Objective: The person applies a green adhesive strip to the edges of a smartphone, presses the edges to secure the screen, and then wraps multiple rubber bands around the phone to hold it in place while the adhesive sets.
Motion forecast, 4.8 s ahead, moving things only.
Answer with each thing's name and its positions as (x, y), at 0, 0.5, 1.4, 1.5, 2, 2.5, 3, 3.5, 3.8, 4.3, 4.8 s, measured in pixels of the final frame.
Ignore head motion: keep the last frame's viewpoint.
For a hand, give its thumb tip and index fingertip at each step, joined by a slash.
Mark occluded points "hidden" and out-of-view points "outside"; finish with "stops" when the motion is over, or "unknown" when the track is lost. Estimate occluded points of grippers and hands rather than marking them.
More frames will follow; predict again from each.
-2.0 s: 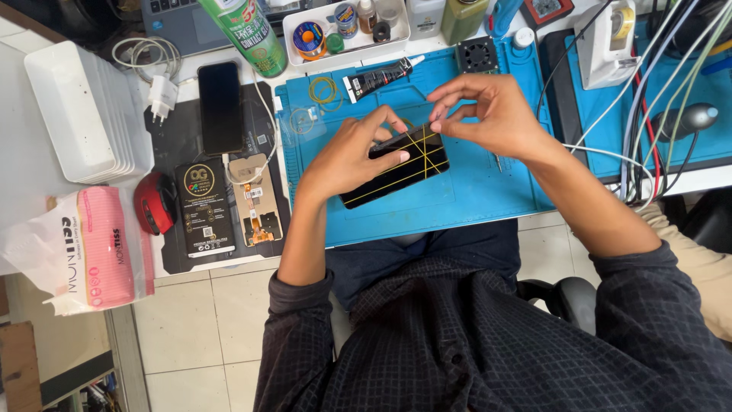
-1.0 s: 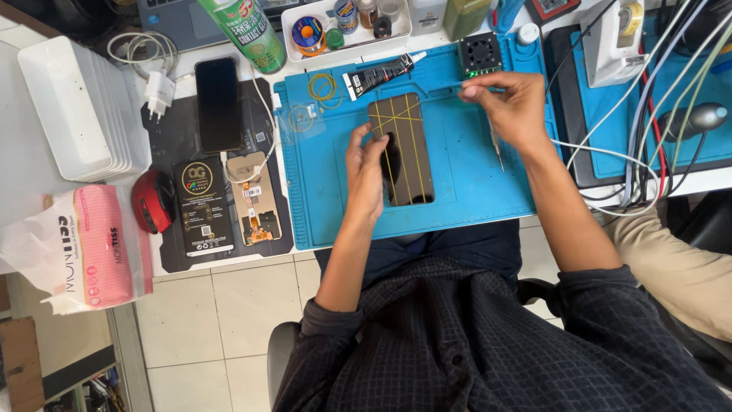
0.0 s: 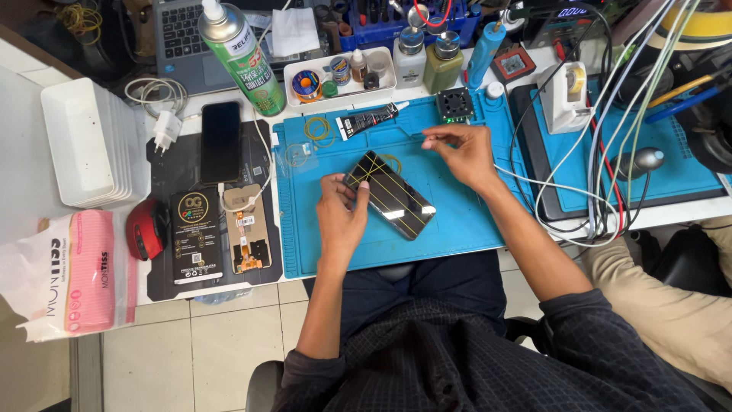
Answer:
black smartphone wrapped with rubber bands: (390, 196) (399, 210) (415, 201) (417, 198) (418, 198) (418, 198) (418, 198) (418, 198) (418, 198) (423, 192) (424, 179)
yellow rubber band: (390, 164) (390, 164) (390, 164) (390, 164) (390, 164) (390, 164) (390, 152) (413, 165) (445, 142) (467, 133) (473, 134)
small bunch of yellow rubber bands: (387, 161) (387, 161) (387, 161) (387, 161) (387, 161) (387, 161) (387, 149) (392, 143) stops
left hand: (367, 183)/(346, 178) (386, 227)/(346, 209) (400, 232)/(375, 157) (405, 230)/(377, 155) (390, 159)/(390, 150) (386, 158)/(380, 157) (390, 146)/(385, 143) (406, 160)/(408, 144) (400, 206)/(398, 166) (390, 222)/(386, 170) (425, 142)/(438, 123)
right hand: (428, 141)/(426, 132) (438, 147)/(438, 130) (440, 138)/(431, 134) (433, 146)/(429, 137) (435, 149)/(428, 138) (429, 157)/(437, 142) (426, 162)/(427, 151) (420, 160)/(414, 141) (453, 130)/(450, 113) (458, 141)/(468, 122) (464, 140)/(476, 126)

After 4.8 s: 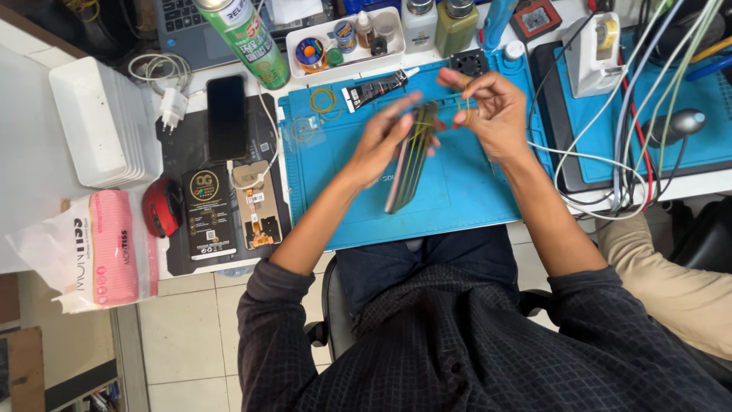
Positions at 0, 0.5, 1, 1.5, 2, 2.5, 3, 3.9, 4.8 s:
black smartphone wrapped with rubber bands: (412, 157) (406, 157) (398, 163) (394, 159) (396, 160) (397, 158) (393, 163) (376, 113) (391, 125)
yellow rubber band: (457, 105) (443, 120) (432, 130) (438, 133) (456, 112) (404, 141) (407, 137) (414, 129) (423, 88)
left hand: (409, 117)/(425, 94) (403, 121)/(438, 146) (398, 132)/(425, 164) (391, 124)/(427, 155) (386, 129)/(427, 158) (388, 137)/(412, 158) (396, 139)/(409, 158) (341, 100)/(392, 90) (370, 122)/(391, 88)
right hand: (454, 112)/(466, 95) (441, 118)/(447, 77) (433, 136)/(429, 92) (444, 154)/(424, 102) (448, 125)/(443, 72) (414, 159)/(381, 82) (410, 175)/(343, 90) (442, 147)/(426, 97) (417, 95)/(466, 28)

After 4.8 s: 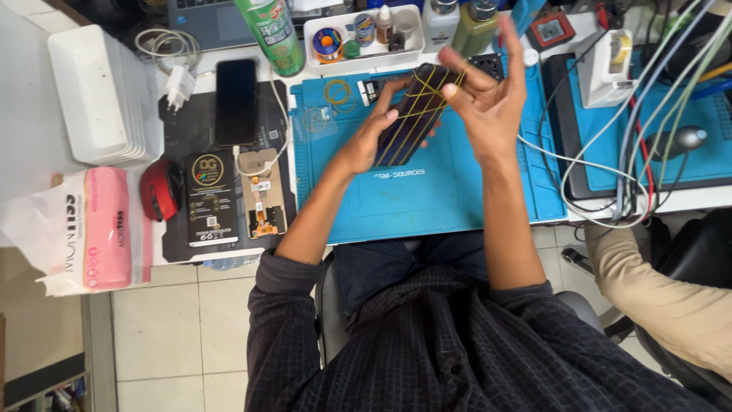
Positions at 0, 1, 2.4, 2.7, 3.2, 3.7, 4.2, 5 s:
black smartphone wrapped with rubber bands: (416, 116) (412, 132) (414, 148) (410, 144) (422, 153) (429, 134) stops
left hand: (397, 110)/(418, 79) (394, 112)/(428, 107) (396, 108)/(427, 126) (396, 101)/(429, 117) (415, 159)/(426, 111) (429, 167)/(424, 93) (426, 167)/(423, 98) (424, 168)/(418, 99)
right hand: (447, 87)/(500, 24) (454, 76)/(447, 70) (446, 172)/(417, 96) (434, 168)/(420, 85) (451, 175)/(430, 114) (454, 160)/(442, 94) (456, 166)/(448, 93) (455, 161)/(441, 96)

